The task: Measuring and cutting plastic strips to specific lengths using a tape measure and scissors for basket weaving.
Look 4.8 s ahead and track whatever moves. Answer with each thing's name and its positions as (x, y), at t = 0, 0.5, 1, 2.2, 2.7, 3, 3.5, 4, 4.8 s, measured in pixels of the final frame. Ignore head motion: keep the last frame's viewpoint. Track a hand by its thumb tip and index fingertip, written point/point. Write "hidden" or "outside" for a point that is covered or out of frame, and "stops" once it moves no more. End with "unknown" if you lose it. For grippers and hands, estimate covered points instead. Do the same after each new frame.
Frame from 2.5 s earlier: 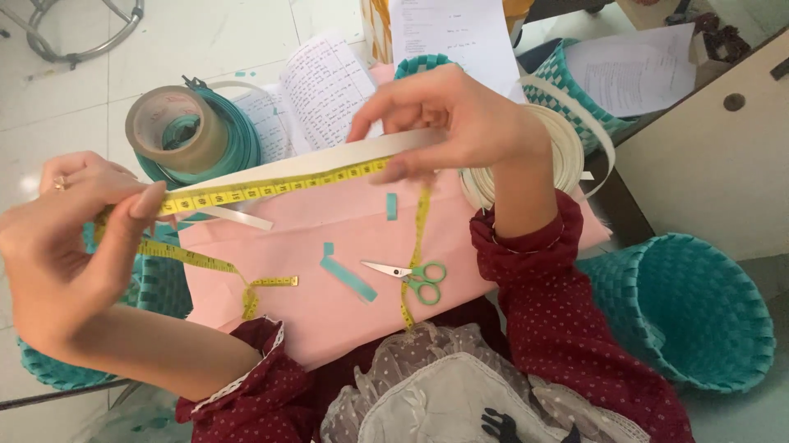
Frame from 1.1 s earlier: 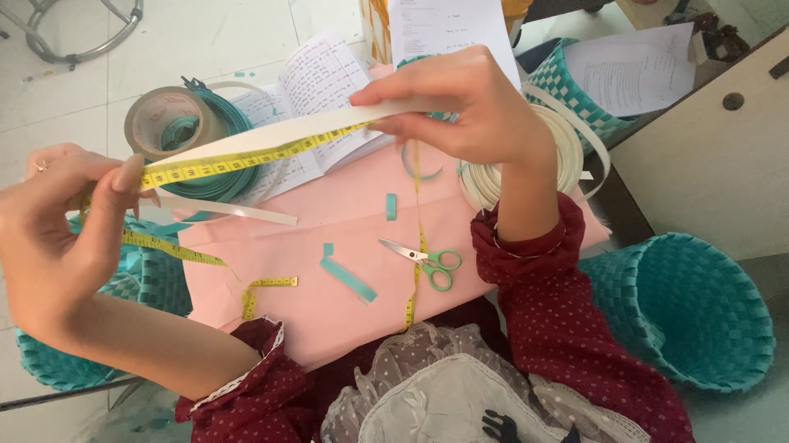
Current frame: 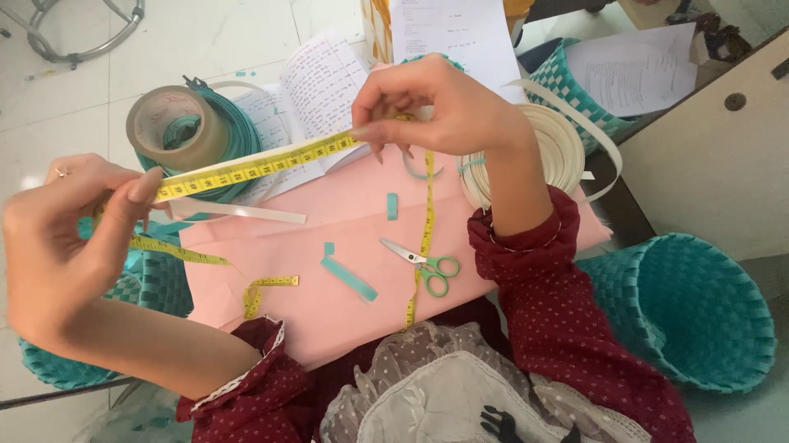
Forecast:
yellow tape measure: (259, 166) (271, 194) (260, 176) (264, 176) (290, 187) (352, 166) (290, 195) (282, 191) (230, 142)
cream plastic strip: (253, 156) (290, 179) (252, 170) (252, 213) (336, 223) (333, 220) (302, 180) (291, 170) (156, 98)
left hand: (155, 186)/(153, 191) (194, 198)/(198, 185) (185, 196)/(188, 191) (194, 182)/(198, 188) (312, 192)/(300, 191) (292, 191)/(288, 204) (238, 222)/(240, 226) (185, 219)/(196, 213) (56, 168)/(68, 181)
right hand: (368, 143)/(359, 129) (345, 191)/(332, 172) (343, 166)/(317, 151) (339, 165)/(335, 158) (326, 191)/(313, 187) (319, 189)/(307, 185) (343, 198)/(338, 187) (371, 191)/(357, 163) (371, 121)/(368, 92)

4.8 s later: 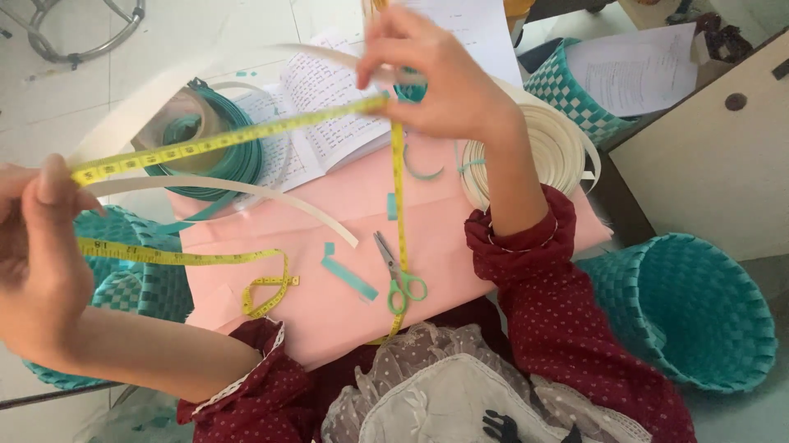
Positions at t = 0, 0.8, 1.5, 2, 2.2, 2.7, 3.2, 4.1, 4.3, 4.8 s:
yellow tape measure: (228, 139) (256, 124) (231, 191) (244, 200) (244, 204) (235, 135) (283, 197) (264, 186) (264, 185) (258, 184)
cream plastic strip: (154, 95) (174, 101) (229, 87) (229, 87) (230, 87) (261, 96) (289, 126) (302, 208) (314, 210) (312, 210)
green-handled scissors: (398, 277) (398, 277) (363, 287) (382, 260) stops
left hand: (53, 165)/(65, 179) (84, 160)/(86, 170) (124, 155)/(131, 169) (122, 156)/(132, 171) (125, 154)/(134, 167) (166, 161)/(173, 168) (206, 184)/(205, 193) (200, 217)/(208, 207) (203, 216)/(204, 218) (201, 206)/(206, 206)
right hand: (370, 118)/(367, 88) (406, 98)/(397, 76) (395, 307)/(376, 297) (405, 270)/(395, 265) (461, 173)/(450, 163) outside unknown

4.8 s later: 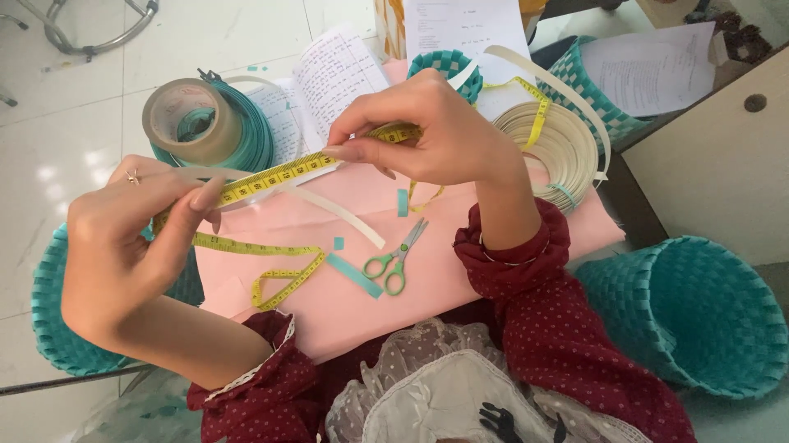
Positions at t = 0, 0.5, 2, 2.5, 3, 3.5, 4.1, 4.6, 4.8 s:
yellow tape measure: (274, 176) (276, 176) (314, 161) (311, 164) (307, 162) (311, 163) (307, 163) (301, 174) (301, 173)
cream plastic strip: (327, 204) (326, 205) (281, 167) (331, 203) (332, 204) (334, 204) (338, 202) stops
left hand: (216, 198)/(221, 198) (219, 195)/(221, 203) (286, 190)/(277, 178) (272, 185)/(275, 182) (274, 174)/(271, 180) (280, 173)/(275, 181) (274, 173)/(274, 175) (268, 182)/(272, 177) (271, 186)/(269, 179)

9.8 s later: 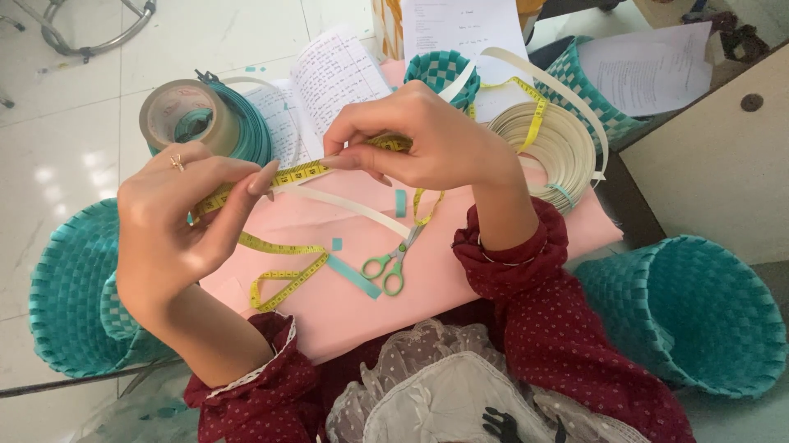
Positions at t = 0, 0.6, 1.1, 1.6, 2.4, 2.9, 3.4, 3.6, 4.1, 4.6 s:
left hand: (263, 186)/(264, 178) (263, 185)/(264, 177) (263, 188)/(266, 178) (264, 188)/(266, 180) (266, 184)/(265, 179) (267, 179)/(266, 179) (268, 176)/(264, 176) (265, 174)/(261, 175) stops

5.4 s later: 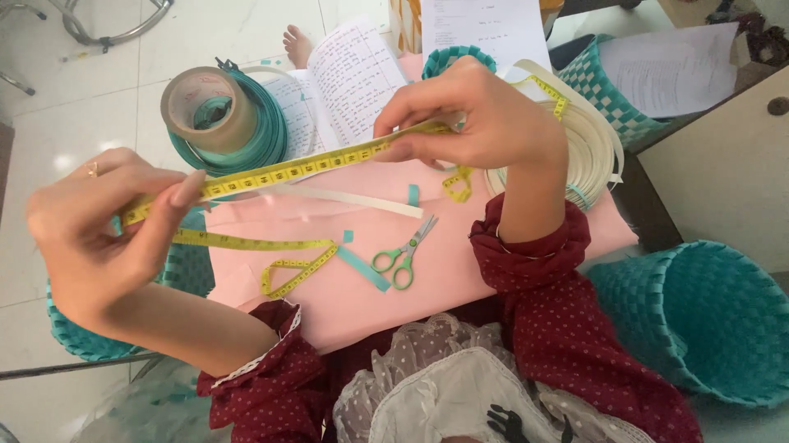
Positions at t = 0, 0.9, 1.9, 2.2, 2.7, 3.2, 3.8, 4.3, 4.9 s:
yellow tape measure: (290, 170) (269, 159) (232, 184) (233, 179) (226, 188) (226, 184) (226, 182) (232, 174) (250, 147)
cream plastic strip: (333, 196) (269, 143) (275, 204) (275, 204) (275, 204) (275, 203) (275, 203) (274, 204) (219, 145)
left hand: (193, 191)/(193, 183) (170, 177)/(166, 180) (68, 216)/(73, 217) (71, 213)/(74, 214) (62, 220)/(73, 226) (65, 221)/(70, 223) (65, 220)/(71, 220) (74, 202)/(71, 203) (129, 151)/(127, 128)
right hand: (400, 154)/(390, 140) (383, 140)/(373, 122) (392, 135)/(386, 126) (389, 130)/(381, 125) (390, 148)/(384, 140) (392, 151)/(383, 139) (392, 147)/(384, 137) (391, 141)/(387, 131) (365, 129)/(364, 127)

